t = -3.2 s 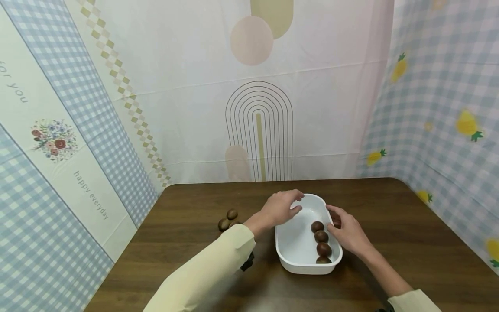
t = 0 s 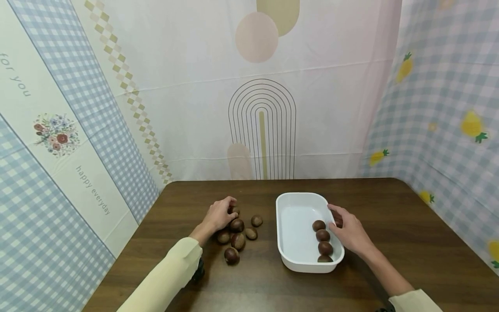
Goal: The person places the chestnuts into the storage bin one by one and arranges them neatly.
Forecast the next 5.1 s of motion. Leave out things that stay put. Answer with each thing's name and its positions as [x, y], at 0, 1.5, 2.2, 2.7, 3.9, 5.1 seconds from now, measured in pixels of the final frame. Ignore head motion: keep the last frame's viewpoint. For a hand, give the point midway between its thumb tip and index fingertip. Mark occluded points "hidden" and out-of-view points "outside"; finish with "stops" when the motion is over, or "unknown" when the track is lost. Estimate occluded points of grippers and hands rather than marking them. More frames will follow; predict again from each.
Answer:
brown chestnut: [235, 212] [253, 198] [267, 198] [279, 201] [304, 211] [313, 215]
left hand: [239, 207] [259, 195] [272, 196] [283, 199] [308, 209] [316, 212]

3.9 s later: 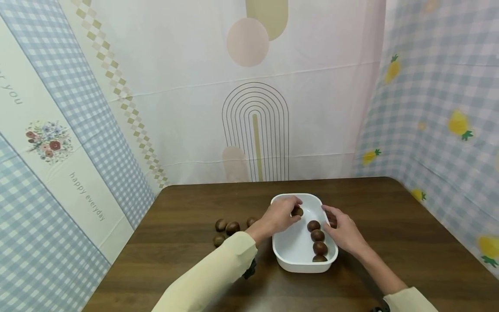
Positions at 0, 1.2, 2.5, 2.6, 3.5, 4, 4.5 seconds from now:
brown chestnut: [298, 211] [308, 215] stops
left hand: [302, 209] [311, 212] [296, 195] [288, 190] [234, 200] [228, 212] [226, 220]

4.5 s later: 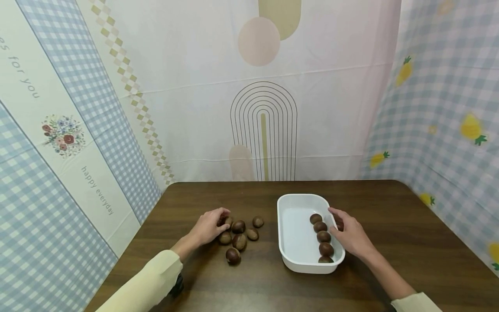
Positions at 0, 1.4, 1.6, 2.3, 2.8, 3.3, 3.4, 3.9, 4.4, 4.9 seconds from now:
brown chestnut: [228, 222] [227, 221] [227, 219] [236, 203] [250, 192] [262, 189] [265, 188] [280, 190] [295, 194] [305, 203]
left hand: [231, 219] [231, 218] [231, 216] [240, 201] [255, 191] [266, 188] [269, 188] [284, 188] [298, 192] [309, 201]

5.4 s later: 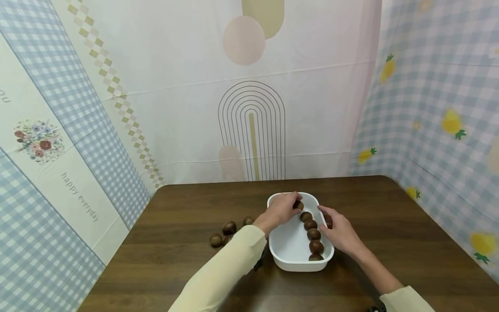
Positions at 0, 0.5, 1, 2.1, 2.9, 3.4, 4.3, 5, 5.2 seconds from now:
left hand: [303, 203] [304, 205] [303, 206] [304, 206] [293, 192] [255, 172] [215, 194] [218, 228] [220, 233]

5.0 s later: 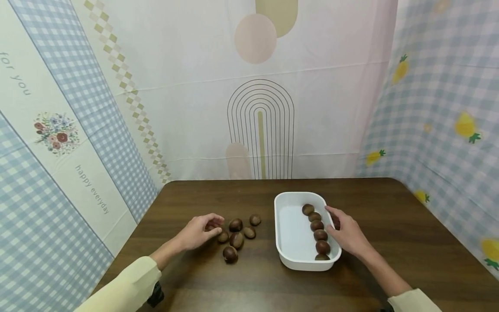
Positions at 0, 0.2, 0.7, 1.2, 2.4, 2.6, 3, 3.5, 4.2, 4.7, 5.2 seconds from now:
brown chestnut: [222, 237] [222, 237] [222, 237] [222, 236] [249, 210] [263, 211] [285, 217] [299, 236] [307, 255] [309, 257] [308, 259]
left hand: [224, 225] [226, 229] [227, 235] [227, 232] [254, 208] [268, 210] [289, 216] [304, 235] [311, 252] [313, 255] [316, 255]

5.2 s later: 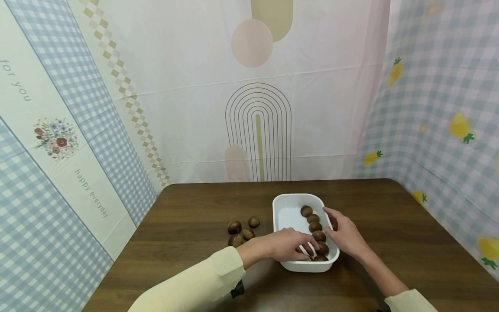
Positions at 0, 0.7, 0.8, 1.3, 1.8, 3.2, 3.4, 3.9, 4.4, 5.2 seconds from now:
dark brown chestnut: [235, 227] [235, 227] [235, 227] [235, 227] [235, 227] [235, 227] [235, 227] [236, 226] [235, 226] [248, 208]
left hand: [315, 255] [316, 246] [316, 244] [296, 225] [265, 205] [238, 220] [239, 221] [239, 222] [237, 222] [252, 205]

